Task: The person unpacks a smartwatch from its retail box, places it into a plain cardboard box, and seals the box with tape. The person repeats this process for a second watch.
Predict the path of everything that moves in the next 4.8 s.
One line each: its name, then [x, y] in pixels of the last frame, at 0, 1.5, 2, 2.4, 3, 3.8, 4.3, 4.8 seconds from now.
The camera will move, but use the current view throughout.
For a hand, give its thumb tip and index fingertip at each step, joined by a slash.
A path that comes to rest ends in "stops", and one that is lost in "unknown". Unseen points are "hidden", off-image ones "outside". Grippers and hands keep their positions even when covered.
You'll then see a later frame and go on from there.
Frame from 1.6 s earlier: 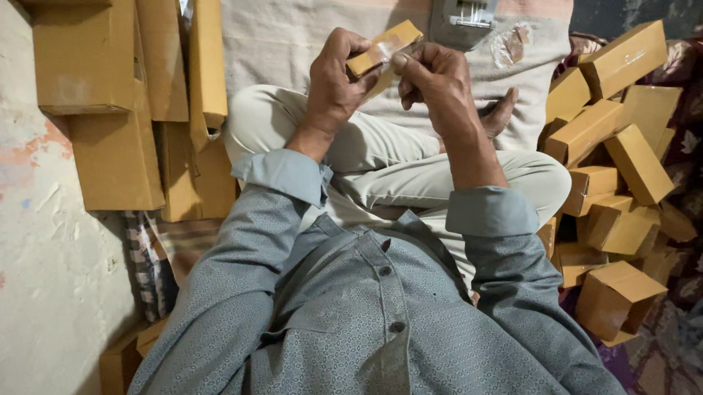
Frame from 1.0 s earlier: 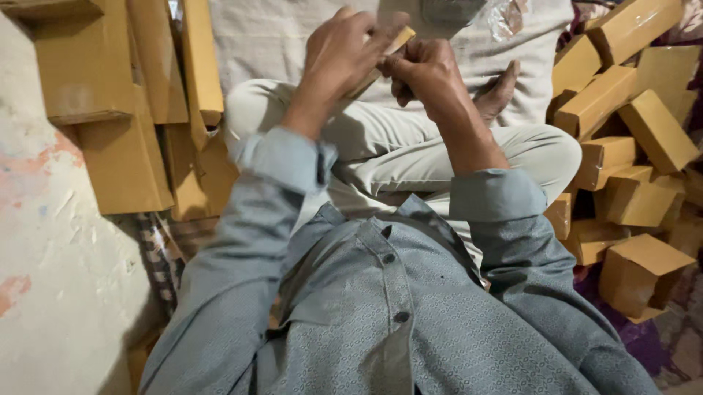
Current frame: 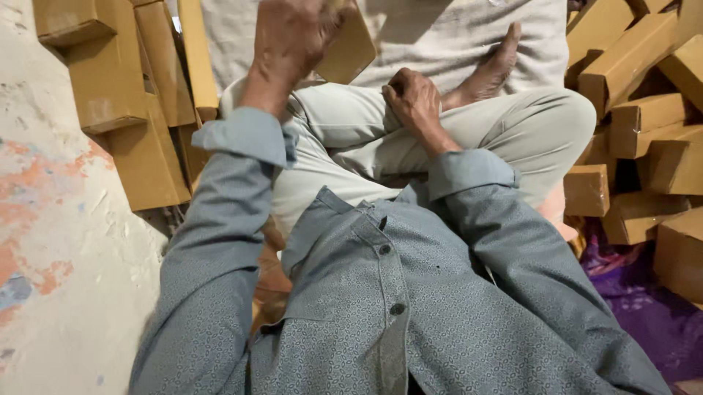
small plain cardboard box: [346, 46] [383, 68] [382, 61] outside outside outside outside outside
left hand: [342, 21]/[321, 4] [344, 30]/[321, 26] [338, 29]/[319, 22] outside outside outside outside outside
right hand: [386, 87]/[393, 85] [440, 55]/[427, 58] [429, 45]/[432, 40] outside outside outside outside outside

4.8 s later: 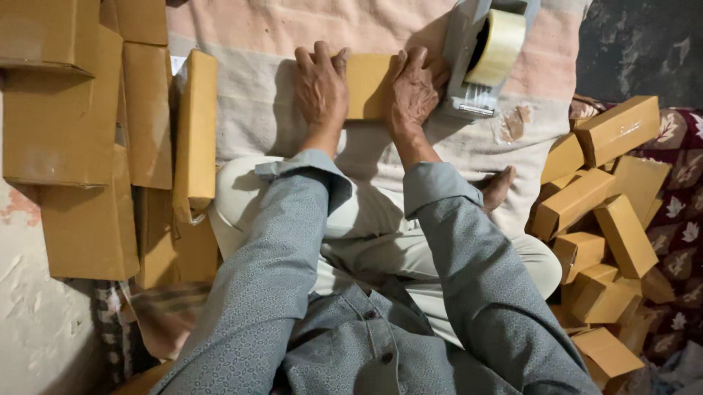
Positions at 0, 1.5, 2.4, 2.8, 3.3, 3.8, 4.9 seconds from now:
small plain cardboard box: [367, 87] [360, 74] [365, 77] [363, 78] stops
left hand: [346, 49]/[326, 54] [354, 61]/[322, 33] [354, 62]/[323, 38] [354, 58]/[326, 32] [354, 61]/[324, 35] [354, 62]/[325, 37] [352, 65]/[324, 47]
right hand: [398, 53]/[413, 56] [369, 72]/[389, 41] [374, 71]/[397, 35] [371, 79]/[396, 43] [369, 80]/[395, 46] [370, 81]/[396, 47] [376, 67]/[403, 51]

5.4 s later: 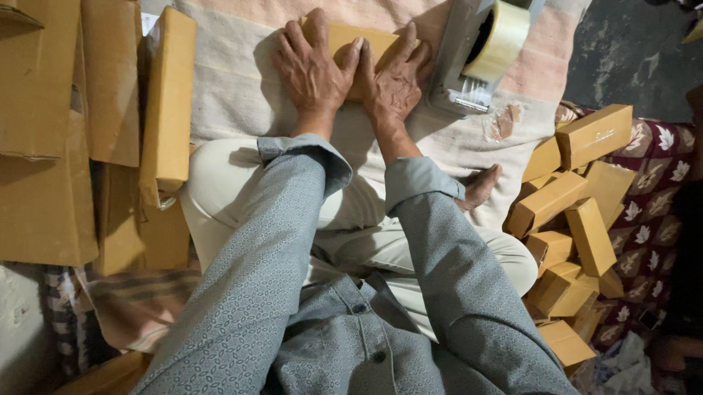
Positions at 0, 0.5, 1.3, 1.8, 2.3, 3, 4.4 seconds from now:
small plain cardboard box: [357, 59] [358, 61] [358, 61] [358, 62] [363, 57] [390, 58] [590, 244]
left hand: [352, 41]/[316, 14] [344, 37]/[316, 14] [347, 39]/[317, 14] [350, 39]/[317, 16] [350, 34]/[320, 11] [347, 108]/[368, 17] [381, 111]/[380, 91]
right hand: [370, 47]/[412, 27] [382, 43]/[406, 27] [367, 47]/[410, 25] [370, 46]/[405, 31] [349, 82]/[399, 21] [399, 123]/[446, 40] [637, 212]/[648, 200]

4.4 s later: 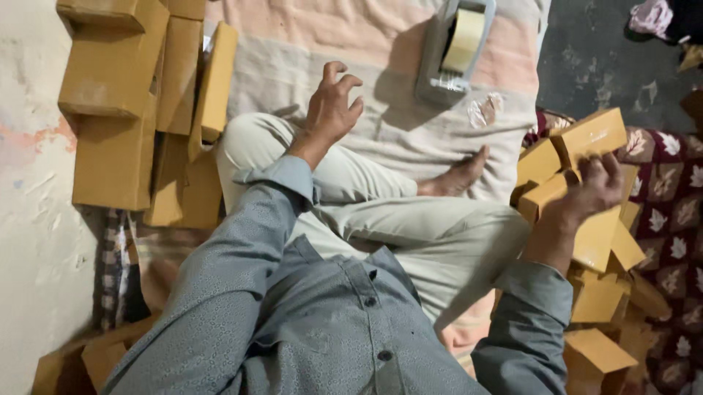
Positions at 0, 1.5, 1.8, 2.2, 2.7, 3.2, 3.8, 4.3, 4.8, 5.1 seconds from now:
printed smartwatch retail box: hidden hidden [336, 65] [344, 67] [356, 69] [366, 57] stops
right hand: [597, 163]/[605, 153] [379, 106]/[387, 65] [376, 116]/[381, 100] [379, 80]/[380, 75] [393, 70]/[391, 67] [379, 70]/[376, 69] [395, 63]/[385, 67] stops

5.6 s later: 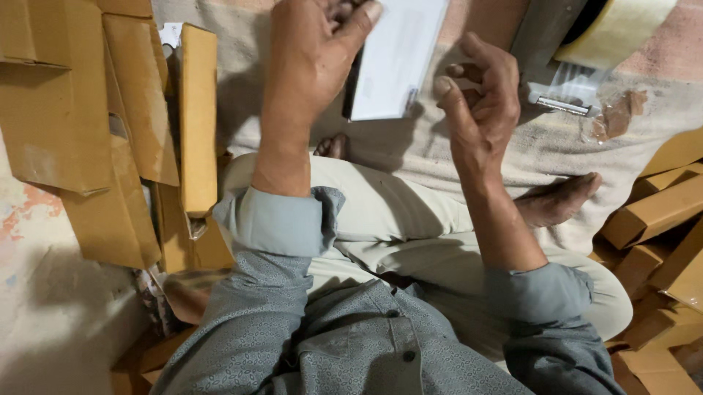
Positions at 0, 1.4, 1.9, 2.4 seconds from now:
printed smartwatch retail box: [395, 49] [350, 76] [357, 71] [362, 68]
white plastic tray: hidden [407, 74] [411, 73] [427, 59]
smartwatch body: hidden [398, 99] [400, 91] [428, 97]
white charging cable: hidden [416, 54] [419, 49] [450, 36]
white paper leaflet: hidden [382, 55] [388, 50] [416, 41]
left hand: [380, 9]/[360, 8] [352, 23]/[336, 23] unknown
right hand: [443, 81]/[458, 43] [451, 67]/[443, 41] [445, 50]/[442, 41] [463, 44]/[456, 36]

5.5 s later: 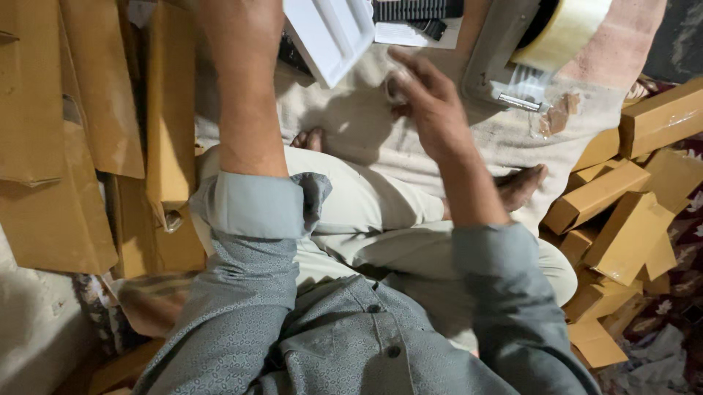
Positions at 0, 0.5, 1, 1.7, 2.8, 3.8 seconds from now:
white plastic tray: hidden [355, 58] [359, 58] [366, 60] [370, 59] [393, 87]
smartwatch body: [395, 88] [438, 79] [460, 69] [500, 89] [485, 66] [503, 77]
right hand: [398, 71]/[399, 45] [525, 53]/[444, 33] [455, 86]/[467, 33] [496, 86]/[605, 36] [508, 60]/[476, 47] [545, 47]/[502, 45]

